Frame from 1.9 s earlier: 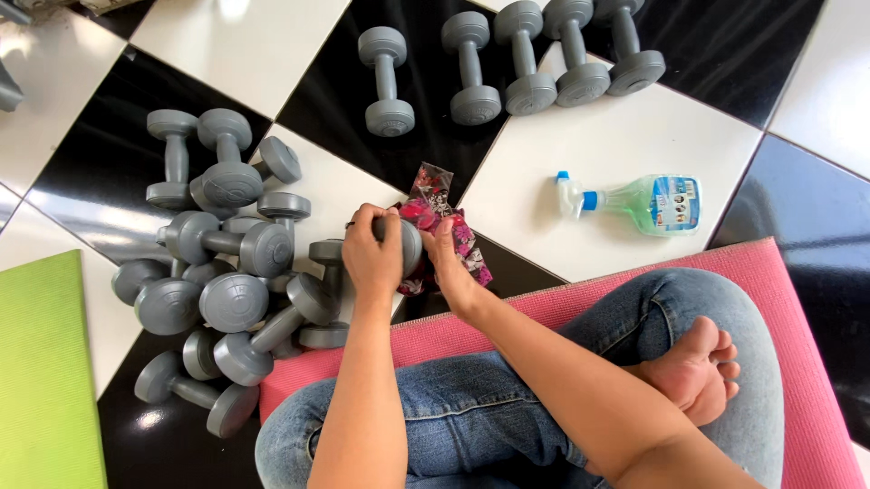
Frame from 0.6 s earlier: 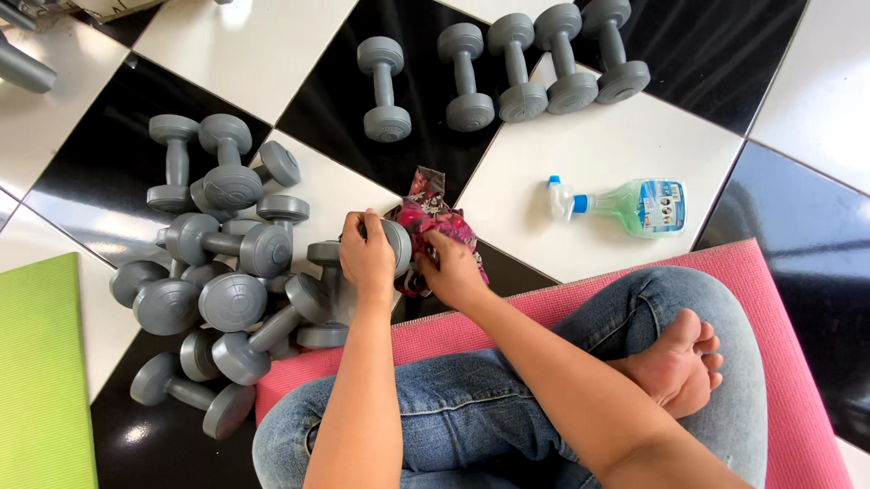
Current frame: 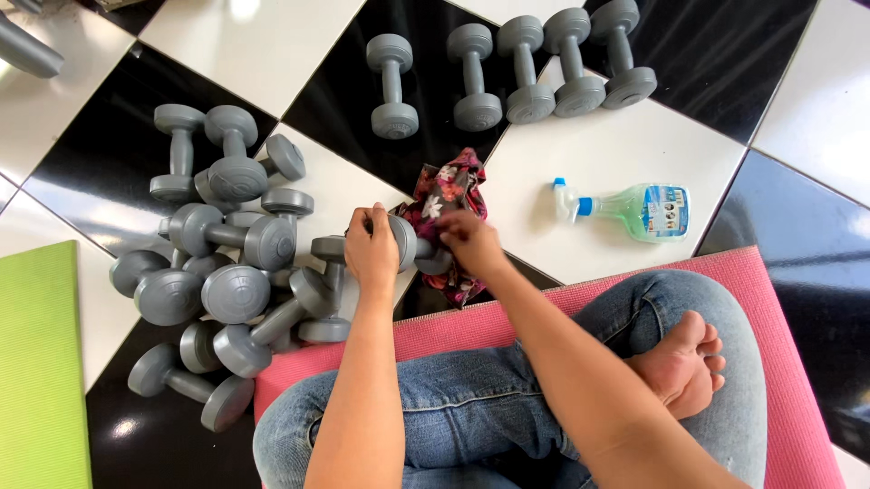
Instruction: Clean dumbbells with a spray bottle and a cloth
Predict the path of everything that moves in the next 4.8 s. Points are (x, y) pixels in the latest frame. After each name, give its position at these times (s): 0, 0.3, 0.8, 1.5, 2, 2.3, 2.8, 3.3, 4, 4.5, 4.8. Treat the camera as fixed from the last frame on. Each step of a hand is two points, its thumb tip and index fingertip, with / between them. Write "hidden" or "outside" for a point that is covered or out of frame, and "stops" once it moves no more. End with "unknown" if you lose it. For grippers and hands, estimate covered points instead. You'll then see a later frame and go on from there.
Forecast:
gray dumbbell: (406, 246) (394, 246) (396, 245) (408, 241) (416, 233) (413, 236) (414, 235) (413, 236) (419, 237) (426, 239) (410, 228)
pink and dark floral cloth: (449, 211) (441, 220) (447, 232) (454, 225) (452, 222) (459, 225) (452, 221) (450, 224) (441, 222) (469, 240) (477, 248)
left hand: (374, 206)/(384, 224) (377, 207)/(384, 226) (377, 211)/(382, 230) (411, 213)/(397, 223) (433, 216)/(409, 217) (419, 214)/(403, 219) (422, 214)/(409, 219) (422, 216)/(411, 203) (417, 208)/(403, 220) (427, 226)/(403, 220) (377, 209)/(373, 211)
right hand: (441, 231)/(444, 211) (432, 244)/(421, 229) (412, 291)/(410, 235) (412, 283)/(416, 237) (415, 280)/(415, 250) (414, 281)/(428, 257) (413, 269)/(415, 226) (413, 285)/(420, 262) (452, 289)/(441, 228) (515, 245)/(513, 228) (580, 222)/(578, 171)

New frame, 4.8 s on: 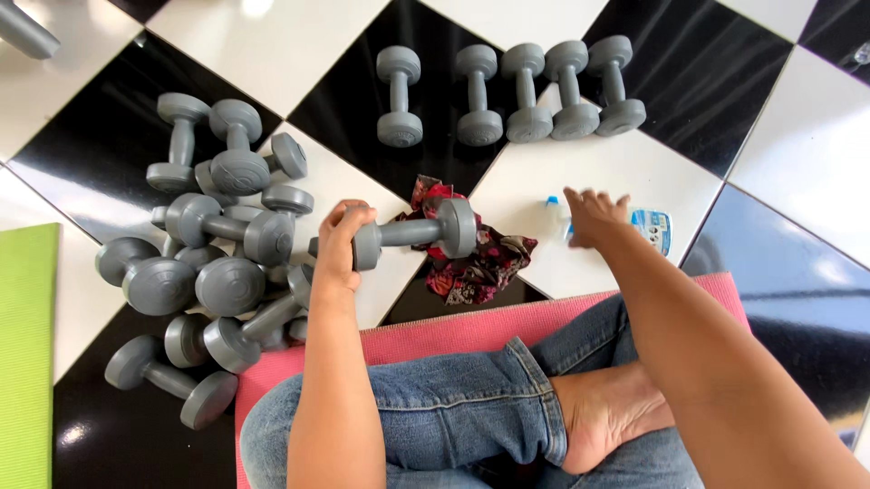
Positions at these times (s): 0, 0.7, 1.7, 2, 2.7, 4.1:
gray dumbbell: (408, 234) (388, 216) (384, 215) (387, 212) (385, 227) (385, 239)
pink and dark floral cloth: (470, 259) (470, 259) (470, 259) (470, 259) (462, 208) (465, 222)
spray bottle of green cleaner: (628, 230) (565, 225) (611, 239) stops
left hand: (378, 213)/(373, 215) (328, 211)/(360, 207) (321, 212)/(352, 207) (326, 212)/(358, 205) (326, 218)/(361, 207) (321, 225)/(356, 224)
right hand: (566, 241)/(567, 193) (537, 219)/(520, 199) (550, 233)/(561, 210) (521, 212)/(528, 197) (457, 213)/(448, 203) (440, 224)/(425, 193)

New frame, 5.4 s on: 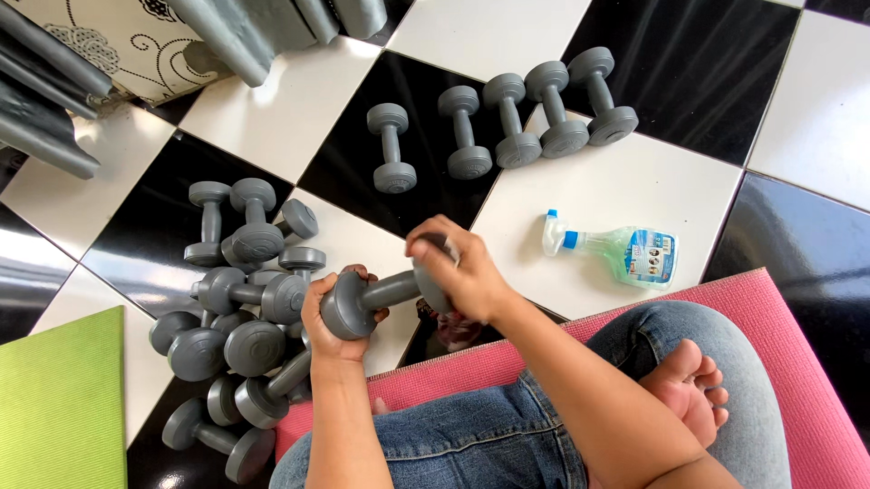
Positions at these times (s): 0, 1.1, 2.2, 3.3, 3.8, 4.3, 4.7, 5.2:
gray dumbbell: (390, 289) (355, 300) (406, 278) (412, 266) (409, 273) (426, 278) (431, 273) (418, 281)
pink and dark floral cloth: (449, 299) (426, 308) (443, 304) (451, 317) (453, 318) (459, 320) (449, 335) (451, 323)
left hand: (329, 277)/(361, 273) (300, 311)/(297, 288) (399, 261)/(386, 271) (434, 267)/(402, 243) (414, 261)/(402, 253) (435, 263)/(417, 251) (456, 270)/(431, 253) (432, 275)/(412, 266)
right hand: (414, 244)/(407, 248) (420, 198)/(378, 218) (452, 326)/(433, 258) (432, 288)/(435, 256) (442, 337)/(437, 266) (458, 334)/(457, 275) (441, 294)/(438, 254) (456, 342)/(434, 271)

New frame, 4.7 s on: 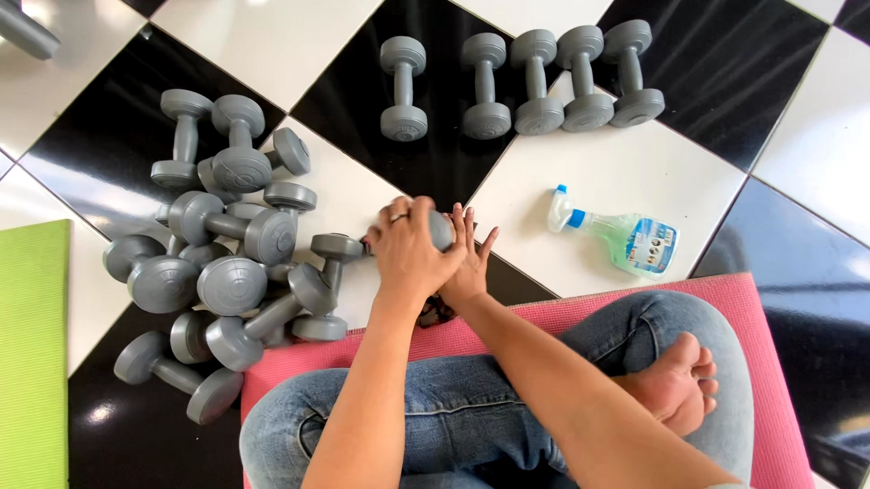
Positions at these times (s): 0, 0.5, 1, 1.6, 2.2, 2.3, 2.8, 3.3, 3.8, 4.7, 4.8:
gray dumbbell: (436, 235) (420, 242) (426, 242) (413, 233) (406, 237) (408, 238) (439, 245) (379, 231) (385, 230) (397, 237) (391, 228)
pink and dark floral cloth: (436, 302) (441, 290) (445, 288) (429, 264) (432, 289) (432, 292) (413, 278) (427, 255) (415, 275) (470, 263) (469, 263)
left hand: (464, 236)/(438, 215) (436, 238)/(415, 225) (443, 234)/(422, 223) (432, 232)/(410, 220) (415, 224)/(408, 225) (416, 225)/(410, 226) (456, 248)/(446, 236) (385, 208)/(372, 220) (412, 226)/(378, 223) (341, 224)/(367, 202) (333, 221)/(362, 201)
right hand: (434, 258)/(437, 217) (444, 309)/(430, 235) (454, 301)/(455, 252) (423, 257)/(433, 217) (414, 300)/(415, 228) (416, 297)/(423, 237) (422, 284)/(421, 240) (377, 285)/(390, 226) (419, 271)/(421, 232) (519, 158)/(441, 174) (523, 169)/(450, 160)

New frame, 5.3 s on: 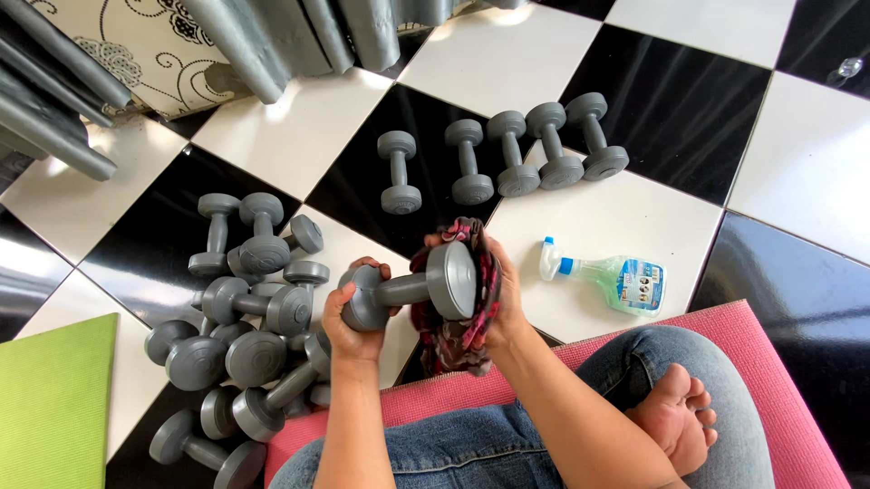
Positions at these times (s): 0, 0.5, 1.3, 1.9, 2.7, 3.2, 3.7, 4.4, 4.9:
gray dumbbell: (405, 289) (430, 278) (448, 302) (461, 310) (471, 337) (461, 317) (462, 318) (443, 286) (388, 260)
pink and dark floral cloth: (461, 312) (468, 295) (476, 278) (474, 267) (453, 287) (463, 271) (474, 266) (446, 275) (436, 292)
left hand: (351, 288)/(374, 263) (389, 302)/(380, 281) (444, 315)/(473, 318) (464, 325)/(488, 329) (499, 342)/(499, 325) (485, 331)/(479, 304) (496, 348)/(480, 306) (454, 322)/(436, 288) (368, 280)/(346, 273)
right hand: (473, 234)/(450, 232) (513, 205)/(495, 207) (471, 243)/(436, 218) (453, 256)/(441, 230) (428, 293)/(413, 251) (446, 234)/(438, 236) (466, 206)/(445, 224) (420, 252)/(434, 240) (402, 264)/(412, 265)

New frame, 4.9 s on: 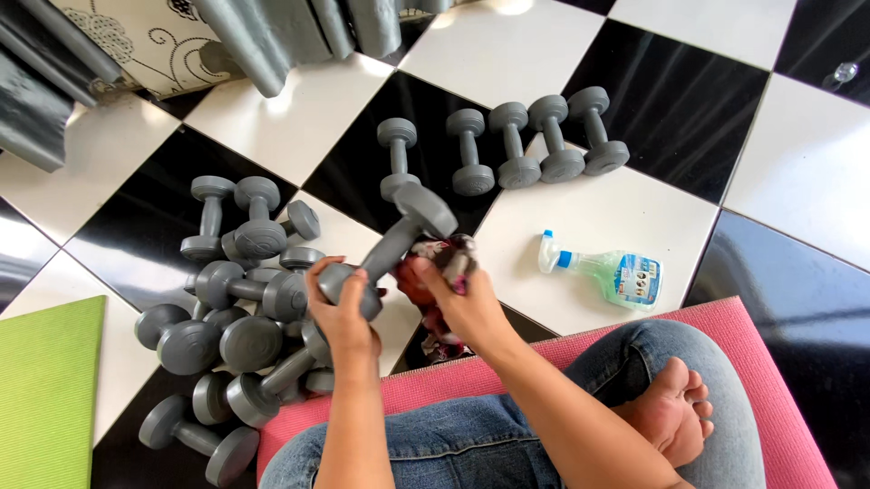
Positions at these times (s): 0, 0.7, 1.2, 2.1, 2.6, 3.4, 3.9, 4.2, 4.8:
gray dumbbell: (389, 250) (405, 289) (405, 292) (410, 302) (381, 285) (405, 328) (439, 355) (457, 340) (467, 324)
pink and dark floral cloth: (438, 283) (493, 300) (515, 266) (477, 282) (447, 295) (446, 294) (425, 302) (464, 253) (468, 254)
left hand: (368, 270)/(346, 262) (431, 300)/(408, 265) (369, 304)/(350, 261) (353, 289)/(378, 261) (257, 291)/(325, 246) (445, 329)/(448, 331) (418, 296)/(449, 325) (454, 293)/(478, 315) (502, 329)/(497, 309)
right hand: (405, 253)/(413, 256) (419, 310)/(426, 291) (480, 237)/(469, 250) (470, 257)/(465, 250) (450, 251)/(410, 266) (440, 293)/(424, 270) (402, 310)/(409, 271) (454, 235)/(449, 223) (463, 247)/(466, 238)

